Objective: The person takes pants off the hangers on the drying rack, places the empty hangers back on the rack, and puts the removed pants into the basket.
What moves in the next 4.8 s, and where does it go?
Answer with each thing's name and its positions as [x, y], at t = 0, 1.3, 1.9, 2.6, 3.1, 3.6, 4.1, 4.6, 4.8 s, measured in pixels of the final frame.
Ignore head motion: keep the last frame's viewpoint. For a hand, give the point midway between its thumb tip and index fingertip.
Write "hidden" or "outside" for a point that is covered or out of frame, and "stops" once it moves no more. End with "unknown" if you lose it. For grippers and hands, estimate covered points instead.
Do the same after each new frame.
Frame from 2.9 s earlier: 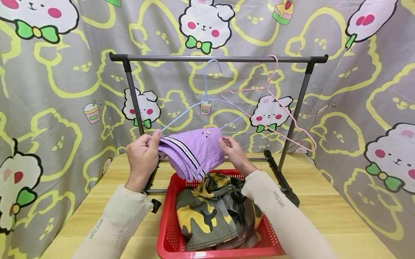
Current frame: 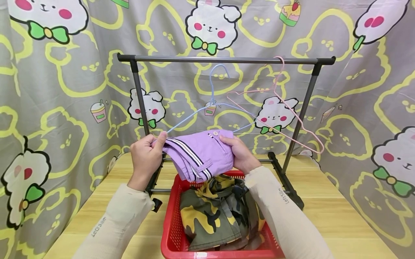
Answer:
purple pants with striped waistband: [202, 153] [203, 151] [203, 150] [204, 149] [206, 146] [205, 146] [208, 146] stops
light blue wire hanger: [213, 114] [214, 114] [213, 114] [213, 113] [213, 109] [207, 109] [201, 109] stops
right hand: [217, 137] [220, 133] [222, 132] [224, 130] [225, 128] [225, 125] [227, 124] [229, 124] [230, 126]

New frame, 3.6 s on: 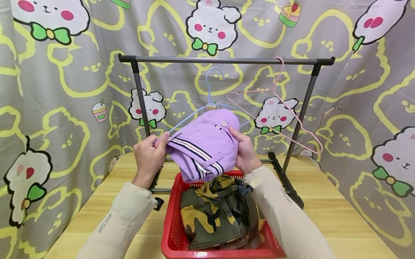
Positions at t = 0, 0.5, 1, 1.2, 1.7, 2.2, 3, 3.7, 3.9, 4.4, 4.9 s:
purple pants with striped waistband: [206, 146] [208, 146] [209, 147] [210, 147] [212, 148] [216, 150] [218, 154] [221, 158] [222, 159] [224, 163] [226, 167]
light blue wire hanger: [207, 109] [201, 109] [200, 110] [199, 110] [195, 111] [194, 112] [192, 112] [192, 110] stops
left hand: [162, 143] [162, 143] [162, 143] [161, 143] [159, 142] [157, 141] [155, 140] [155, 139] [155, 139] [155, 137] [155, 135]
right hand: [225, 125] [227, 124] [229, 124] [230, 126] [231, 126] [233, 127] [234, 128] [237, 132] [237, 132] [238, 135] [239, 139]

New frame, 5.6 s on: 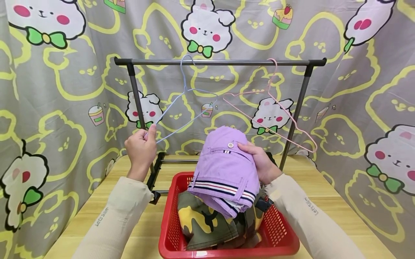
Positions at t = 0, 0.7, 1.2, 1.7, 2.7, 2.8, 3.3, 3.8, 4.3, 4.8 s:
purple pants with striped waistband: [224, 171] [227, 175] [229, 178] [230, 183] [228, 189] [228, 190] [225, 192] [226, 196] stops
right hand: [235, 141] [234, 146] [235, 149] [234, 153] [229, 159] [229, 161] [226, 161] [227, 167] [227, 170] [229, 174]

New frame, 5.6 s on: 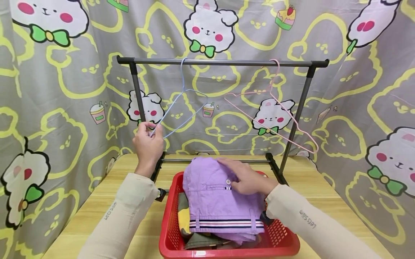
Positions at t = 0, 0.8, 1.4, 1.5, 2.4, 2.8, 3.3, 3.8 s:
purple pants with striped waistband: [222, 200] [217, 202] [214, 202] [214, 202] [215, 204] [215, 205] [213, 208] [213, 211]
right hand: [225, 172] [213, 188] [211, 188] [211, 187] [213, 189] [211, 189] [208, 191] [207, 198]

